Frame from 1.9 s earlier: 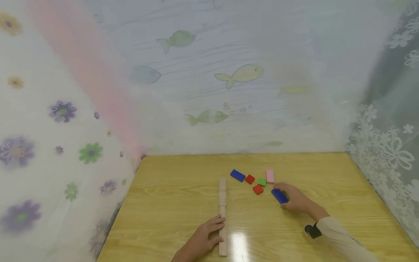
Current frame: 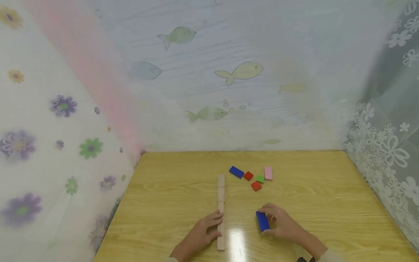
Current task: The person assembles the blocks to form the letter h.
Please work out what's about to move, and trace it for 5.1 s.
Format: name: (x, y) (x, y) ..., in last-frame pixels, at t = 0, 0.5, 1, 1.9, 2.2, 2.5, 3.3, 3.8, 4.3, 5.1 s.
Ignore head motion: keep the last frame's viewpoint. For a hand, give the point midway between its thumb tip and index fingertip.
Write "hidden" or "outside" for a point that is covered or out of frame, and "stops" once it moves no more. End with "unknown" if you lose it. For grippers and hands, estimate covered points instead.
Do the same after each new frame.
blue rectangular block: (263, 221) (261, 231) (260, 234) (260, 236) stops
right hand: (257, 222) (254, 231) (253, 233) (254, 236) (254, 237) (254, 238) (255, 238) (255, 234) (253, 199) (241, 178)

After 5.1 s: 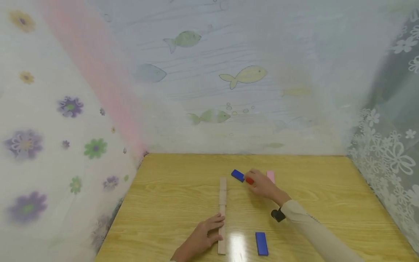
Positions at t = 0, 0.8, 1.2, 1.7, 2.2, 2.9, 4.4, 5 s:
blue rectangular block: (238, 175) (239, 176) (237, 177) (237, 177) (238, 175) (244, 175) (260, 196) (262, 207)
right hand: (244, 181) (238, 175) (235, 176) (235, 176) (236, 174) (241, 175) (257, 197) (259, 207)

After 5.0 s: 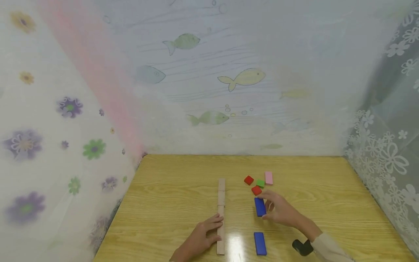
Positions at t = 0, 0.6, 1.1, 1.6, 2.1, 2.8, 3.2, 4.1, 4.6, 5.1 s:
blue rectangular block: (260, 207) (259, 216) (258, 219) stops
right hand: (257, 207) (255, 216) (254, 219) (253, 219) (251, 221) (251, 224) (251, 225) (256, 213) (262, 198) (265, 185)

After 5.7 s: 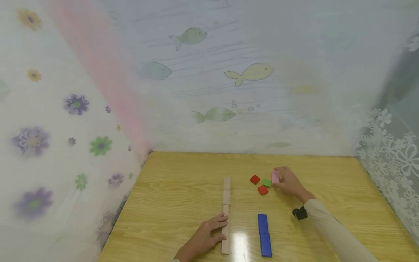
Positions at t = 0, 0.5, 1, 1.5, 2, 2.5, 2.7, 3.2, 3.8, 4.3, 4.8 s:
pink rectangular block: (276, 177) (275, 177) (276, 178) (275, 177) (270, 178) (263, 183) (260, 185) (254, 190) (245, 197) (242, 198) (241, 200)
right hand: (271, 176) (271, 177) (272, 177) (272, 176) (267, 178) (259, 183) (256, 185) (250, 190) (241, 199) (238, 199) (243, 201)

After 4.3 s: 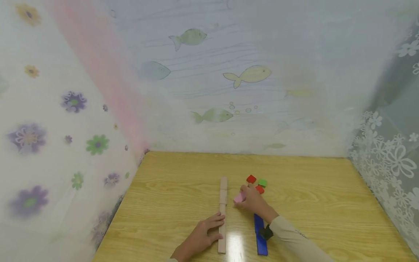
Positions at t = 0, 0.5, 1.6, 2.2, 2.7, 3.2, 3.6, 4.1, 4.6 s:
right hand: (235, 199) (239, 201) (238, 203) (238, 203) (237, 202) (241, 192) (247, 188) (253, 186) (256, 188)

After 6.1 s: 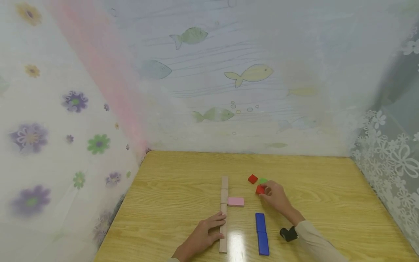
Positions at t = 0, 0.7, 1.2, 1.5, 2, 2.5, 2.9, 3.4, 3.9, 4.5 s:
red square block: (261, 190) (255, 198) (252, 201) (250, 201) stops
right hand: (258, 191) (253, 199) (249, 201) (248, 201) (246, 202) (246, 202) (245, 203) (246, 199) (252, 191) (259, 183)

